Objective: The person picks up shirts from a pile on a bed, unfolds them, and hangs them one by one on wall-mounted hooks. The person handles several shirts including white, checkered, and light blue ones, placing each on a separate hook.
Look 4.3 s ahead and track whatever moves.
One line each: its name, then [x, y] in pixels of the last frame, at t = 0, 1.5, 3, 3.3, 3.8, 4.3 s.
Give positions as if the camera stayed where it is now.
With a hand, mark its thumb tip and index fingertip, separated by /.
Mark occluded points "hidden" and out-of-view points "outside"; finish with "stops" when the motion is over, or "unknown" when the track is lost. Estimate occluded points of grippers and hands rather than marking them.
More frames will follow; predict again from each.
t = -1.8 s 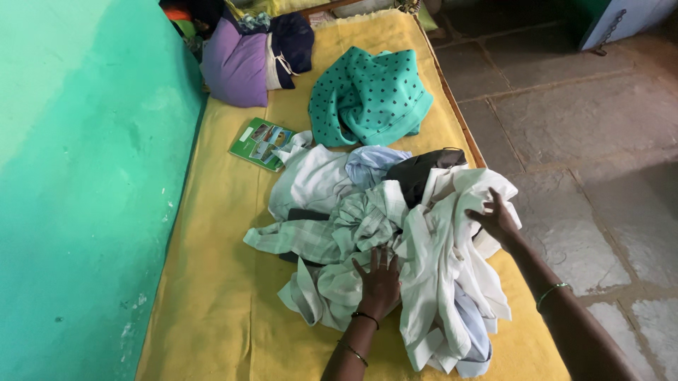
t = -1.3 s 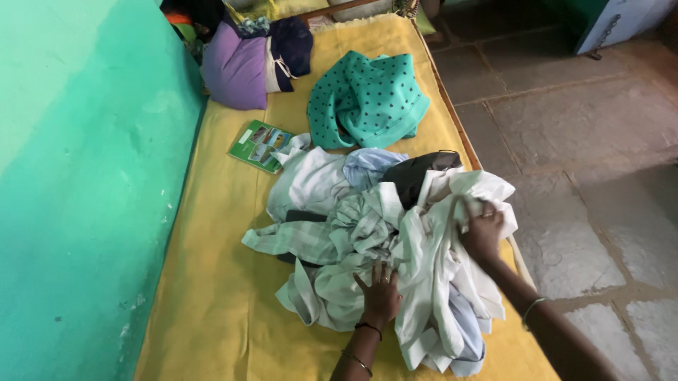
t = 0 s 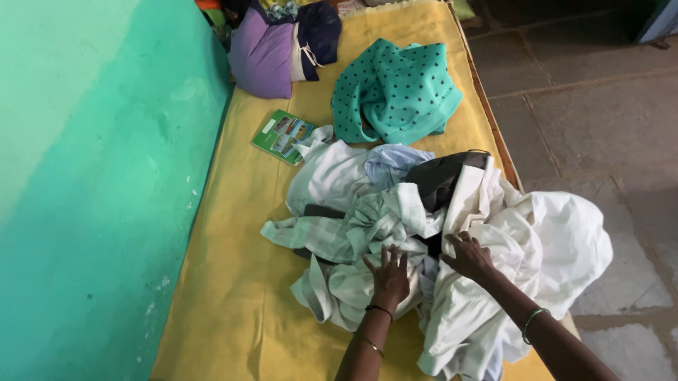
white collared shirt: [466, 307] [442, 314] [432, 286] [416, 264] [407, 257] [366, 137]
left hand: [408, 280]/[402, 256] [429, 333]/[425, 317] [406, 242]/[408, 240] [394, 214]/[397, 210] [387, 214]/[391, 202] [227, 71]/[242, 63]
right hand: [443, 260]/[449, 239] [463, 291]/[458, 271] [459, 267]/[457, 245] [465, 274]/[461, 229] [434, 242]/[438, 217] [536, 124]/[530, 110]

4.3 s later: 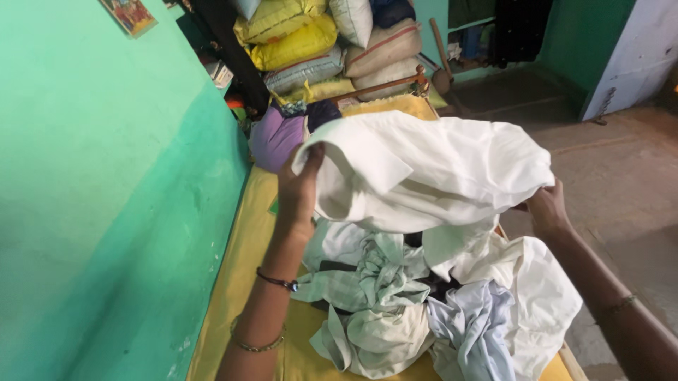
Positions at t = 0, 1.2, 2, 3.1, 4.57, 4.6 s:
white collared shirt: [424, 175] [389, 203] [371, 232] [348, 200] [156, 250] [148, 253]
left hand: [321, 149]/[325, 144] [365, 67]/[357, 49] [348, 52]/[345, 17] [338, 109]/[334, 88] [34, 181]/[54, 91] [13, 169]/[49, 94]
right hand: [516, 178]/[510, 169] [416, 115]/[419, 91] [406, 114]/[387, 93] [366, 88]/[369, 55] [122, 87]/[133, 76] [116, 87]/[125, 74]

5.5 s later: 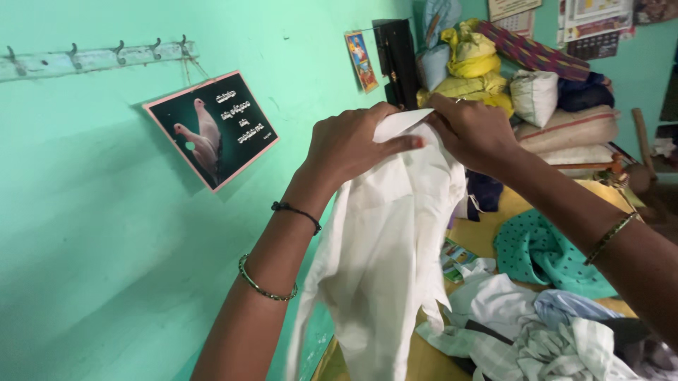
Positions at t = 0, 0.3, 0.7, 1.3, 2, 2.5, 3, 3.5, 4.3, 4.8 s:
white collared shirt: [387, 238] [386, 238] [333, 239] [293, 221] [297, 197] [291, 197] [268, 194] [260, 189] [290, 162] [291, 159]
left hand: [418, 137]/[395, 119] [389, 127]/[371, 140] [311, 136]/[304, 140] [236, 134]/[227, 103] [248, 102]/[260, 108] [247, 80]/[258, 81] [221, 123]/[231, 113] [206, 113]/[218, 107] [195, 73]/[193, 75] [208, 92]/[210, 100]
right hand: [428, 120]/[431, 111] [409, 126]/[409, 119] [337, 125]/[338, 123] [283, 100]/[281, 108] [289, 104]/[295, 99] [266, 154]/[288, 126] [258, 127]/[257, 121] [221, 114]/[228, 110] [218, 70]/[231, 59] [219, 73]/[230, 66]

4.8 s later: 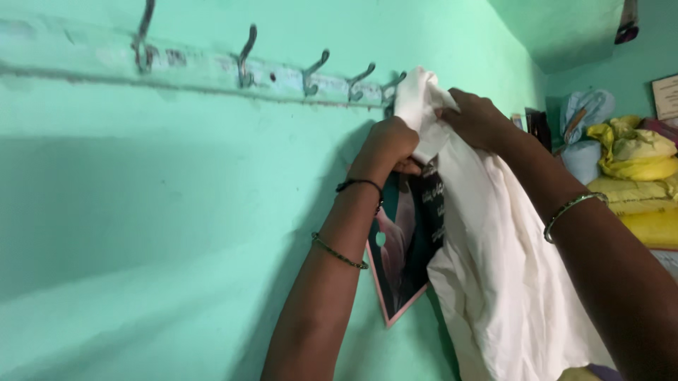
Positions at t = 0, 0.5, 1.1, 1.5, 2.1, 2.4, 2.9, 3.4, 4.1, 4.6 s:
white collared shirt: [493, 243] [469, 249] [453, 250] [439, 246] [420, 255] [429, 259] [425, 329] stops
left hand: [406, 136]/[404, 147] [425, 162]/[395, 145] [441, 249]/[417, 224] [440, 269]/[411, 233] outside outside outside outside outside outside
right hand: [438, 113]/[448, 105] [427, 162]/[444, 152] [479, 296]/[493, 272] [502, 330]/[504, 329] outside outside outside outside outside outside

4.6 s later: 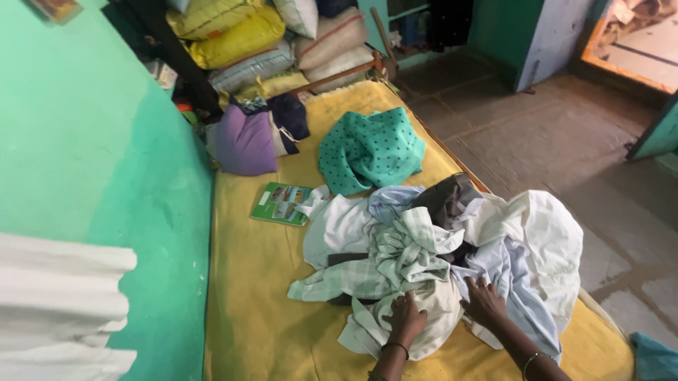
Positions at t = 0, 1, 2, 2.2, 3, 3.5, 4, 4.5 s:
white shirt: [540, 238] [540, 238] [540, 238] [540, 238] [528, 228] [539, 215] [546, 210] [561, 211]
light blue shirt: [511, 286] [511, 286] [511, 286] [511, 286] [491, 257] [532, 237] [579, 217] [579, 217]
cream fine-checkered shirt: [413, 317] [413, 317] [413, 317] [413, 317] [413, 317] [413, 317] [413, 317] [404, 301]
left hand: [425, 311]/[410, 291] [461, 301]/[448, 285] [516, 287]/[506, 271] [526, 296]/[520, 279] [480, 310]/[480, 287] [510, 304]/[494, 281] [502, 287]/[490, 274] [438, 297]/[423, 271]
right hand: [460, 303]/[466, 277] [495, 285]/[498, 263] [529, 275]/[539, 256] [529, 275]/[546, 257] [520, 293]/[523, 302] [523, 283]/[508, 285] [518, 269]/[504, 269] [525, 289]/[520, 307]

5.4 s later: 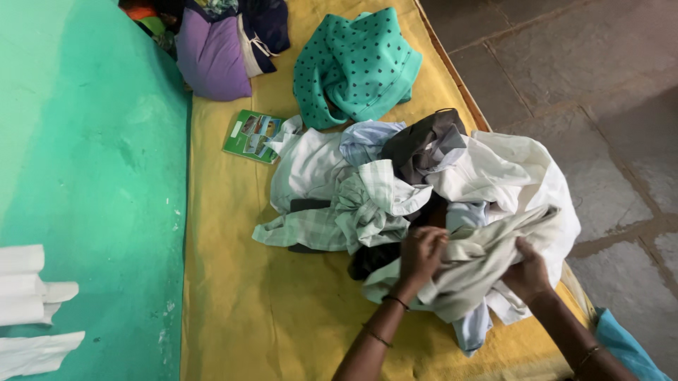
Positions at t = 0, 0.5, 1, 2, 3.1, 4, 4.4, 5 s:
cream fine-checkered shirt: [471, 265] [508, 233] [577, 190] [546, 258] [502, 223] [428, 343] [260, 366] outside
left hand: [448, 237]/[447, 236] [441, 266]/[437, 246] [475, 279]/[465, 247] [630, 131]/[610, 86] outside [330, 176]/[382, 170] [48, 201]/[78, 172] outside
right hand: [517, 240]/[502, 235] [587, 203]/[566, 185] outside [562, 175]/[561, 144] [610, 160]/[610, 126] outside [250, 143]/[304, 118] outside

